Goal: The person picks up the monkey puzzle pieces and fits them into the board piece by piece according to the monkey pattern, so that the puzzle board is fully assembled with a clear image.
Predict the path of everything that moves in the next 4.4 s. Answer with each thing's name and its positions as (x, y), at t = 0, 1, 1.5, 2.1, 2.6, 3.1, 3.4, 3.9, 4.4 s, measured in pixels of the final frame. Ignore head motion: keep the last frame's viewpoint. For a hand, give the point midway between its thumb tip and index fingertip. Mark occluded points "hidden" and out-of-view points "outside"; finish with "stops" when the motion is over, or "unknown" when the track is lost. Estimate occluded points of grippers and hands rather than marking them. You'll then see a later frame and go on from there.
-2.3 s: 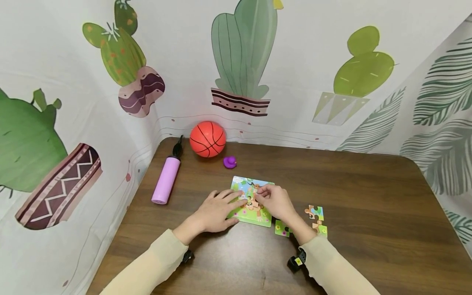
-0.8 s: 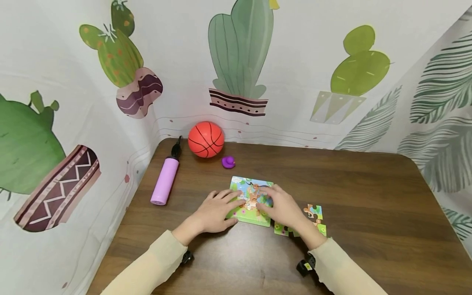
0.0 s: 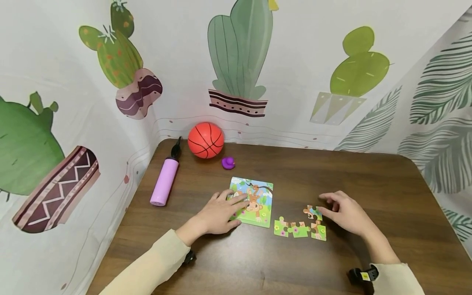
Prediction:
right hand: (320, 204) (318, 209) (317, 206) (313, 210) (318, 215) stops

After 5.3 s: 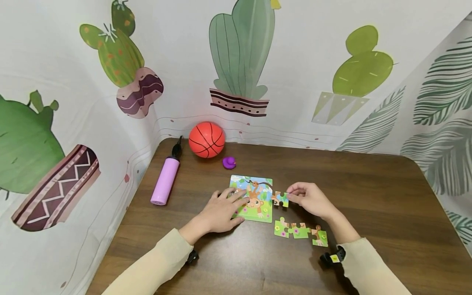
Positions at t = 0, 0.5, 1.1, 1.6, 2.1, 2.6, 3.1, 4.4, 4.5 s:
blue and green puzzle piece: (280, 199) (264, 197) stops
right hand: (288, 196) (268, 194) (268, 194) (269, 196) (272, 197) (284, 223) (283, 228) (281, 227) (279, 227)

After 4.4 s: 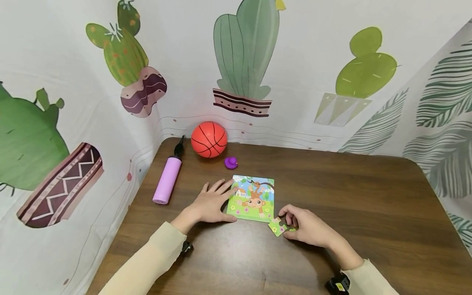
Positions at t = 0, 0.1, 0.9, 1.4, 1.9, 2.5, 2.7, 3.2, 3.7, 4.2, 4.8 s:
green corner puzzle piece with two flowers: (278, 226) (278, 226) (279, 225) (269, 211) (241, 205) (237, 206) (237, 206) stops
right hand: (282, 228) (281, 227) (280, 229) (269, 216) (247, 204) (241, 203) (241, 203) (242, 206) (249, 202) (286, 197) (308, 201)

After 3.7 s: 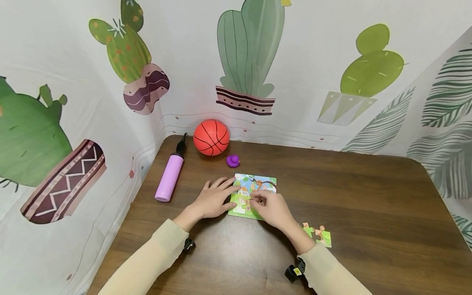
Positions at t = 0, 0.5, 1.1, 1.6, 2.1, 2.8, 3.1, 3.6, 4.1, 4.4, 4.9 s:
green edge puzzle piece with pink flower: (308, 230) (308, 230) (308, 230) (308, 230) (304, 232) (304, 233) (305, 234) (298, 223) (270, 210) (256, 208) (252, 207)
right hand: (251, 200) (289, 196) (311, 200) (314, 202) (306, 235) (308, 237) (309, 235) (303, 221) (274, 206) (260, 205) (256, 205)

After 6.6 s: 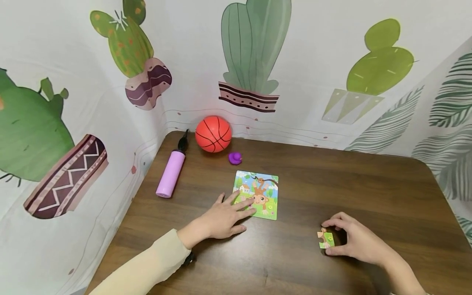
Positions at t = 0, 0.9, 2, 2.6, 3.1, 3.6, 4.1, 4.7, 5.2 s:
green corner puzzle piece with yellow flower: (327, 239) (327, 237) (270, 206) stops
right hand: (324, 240) (326, 238) (273, 202) (269, 204) (270, 218) (266, 224) (266, 213) (266, 209) (266, 208)

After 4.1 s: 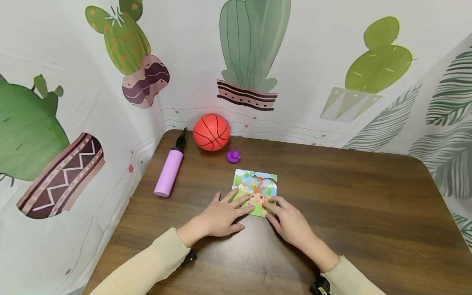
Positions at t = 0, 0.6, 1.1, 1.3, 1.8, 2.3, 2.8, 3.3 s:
right hand: (265, 212) (264, 208) (265, 206) (265, 208) (264, 220) (263, 223) stops

